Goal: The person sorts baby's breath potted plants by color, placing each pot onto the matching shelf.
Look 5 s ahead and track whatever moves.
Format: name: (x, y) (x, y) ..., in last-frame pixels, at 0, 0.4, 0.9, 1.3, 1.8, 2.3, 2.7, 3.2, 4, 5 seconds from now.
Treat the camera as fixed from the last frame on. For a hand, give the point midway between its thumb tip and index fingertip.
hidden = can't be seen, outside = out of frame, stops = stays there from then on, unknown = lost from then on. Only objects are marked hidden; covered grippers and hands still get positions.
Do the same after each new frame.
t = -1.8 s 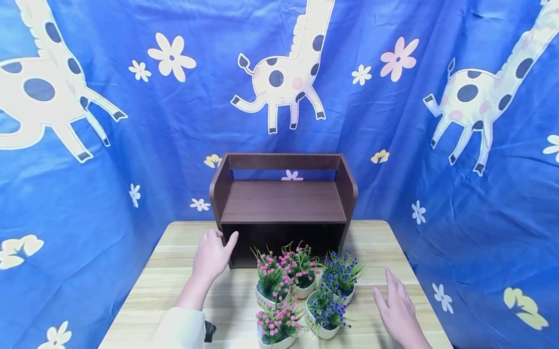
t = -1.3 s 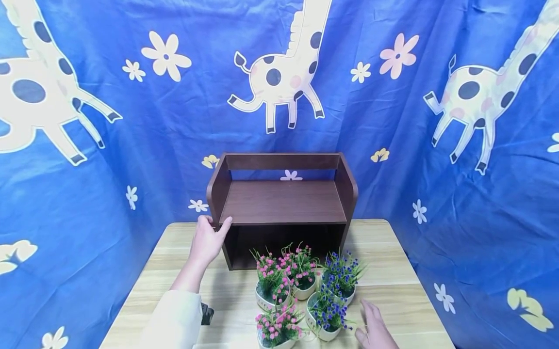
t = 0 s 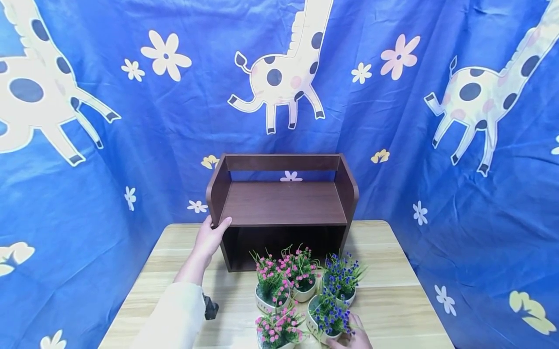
white pot of blue flowers: (328, 318) (330, 314) (330, 307) (330, 299) (333, 286) (338, 262) (335, 240) (331, 222) (324, 205) (322, 189)
right hand: (317, 329) (321, 325) (322, 314) (319, 310) (322, 298) (328, 272) (325, 250) (323, 234) (314, 215) (310, 202)

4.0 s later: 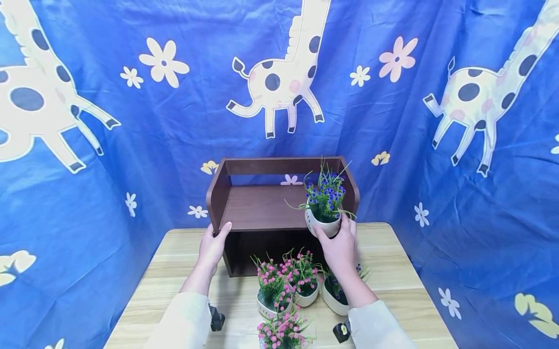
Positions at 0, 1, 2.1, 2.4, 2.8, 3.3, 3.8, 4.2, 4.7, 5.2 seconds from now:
white pot of blue flowers: (324, 207) (323, 192) stops
right hand: (314, 218) (311, 205) (313, 200) (316, 201) (319, 208) (326, 226) (338, 247) (358, 260) (371, 280) (352, 298)

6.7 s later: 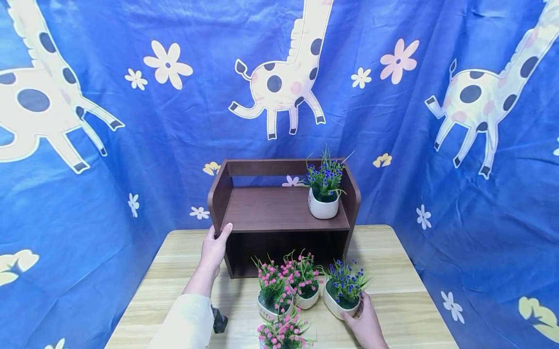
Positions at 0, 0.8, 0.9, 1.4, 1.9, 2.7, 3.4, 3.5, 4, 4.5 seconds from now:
white pot of blue flowers: (344, 292) (348, 283) (348, 280) (338, 268) (318, 253) (289, 229) (274, 213) (273, 211) (270, 205) (266, 202)
right hand: (336, 304) (339, 297) (338, 295) (331, 282) (309, 266) (281, 241) (269, 221) (267, 220) (264, 214) (260, 212)

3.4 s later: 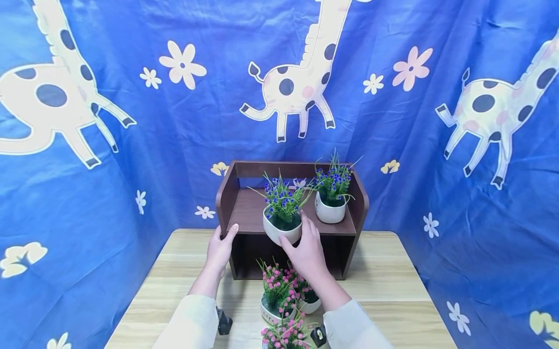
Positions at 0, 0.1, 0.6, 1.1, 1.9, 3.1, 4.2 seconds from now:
white pot of blue flowers: (283, 215) (282, 213) (278, 207) (274, 204) (269, 195) stops
right hand: (276, 223) (275, 222) (272, 216) (267, 214) (259, 209) (264, 209) (318, 245)

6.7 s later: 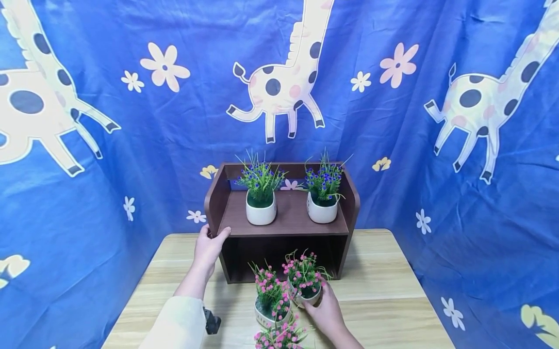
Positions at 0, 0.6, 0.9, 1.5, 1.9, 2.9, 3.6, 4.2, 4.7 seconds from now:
white pot of pink flowers: (305, 281) (318, 271) (319, 268) (319, 264) (319, 264) (318, 255) stops
right hand: (295, 290) (307, 282) (308, 280) (308, 275) (309, 275) (308, 260) (307, 257) (309, 261) (302, 273)

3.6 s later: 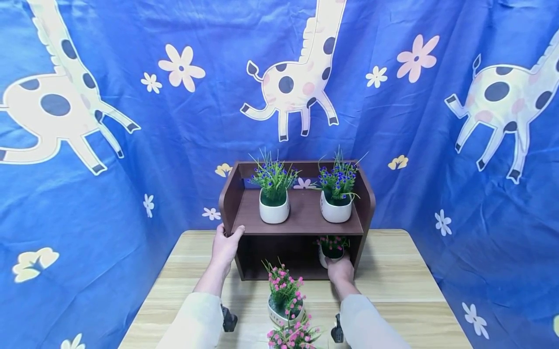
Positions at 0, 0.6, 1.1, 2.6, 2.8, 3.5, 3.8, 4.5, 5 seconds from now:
white pot of pink flowers: (285, 298) (285, 298) (285, 298) (285, 298) (285, 297) (285, 298) (285, 296) (290, 285) (302, 272)
right hand: (321, 256) (322, 261) (314, 273) (286, 303) (279, 303) (274, 306) (275, 306) (280, 295) (290, 280)

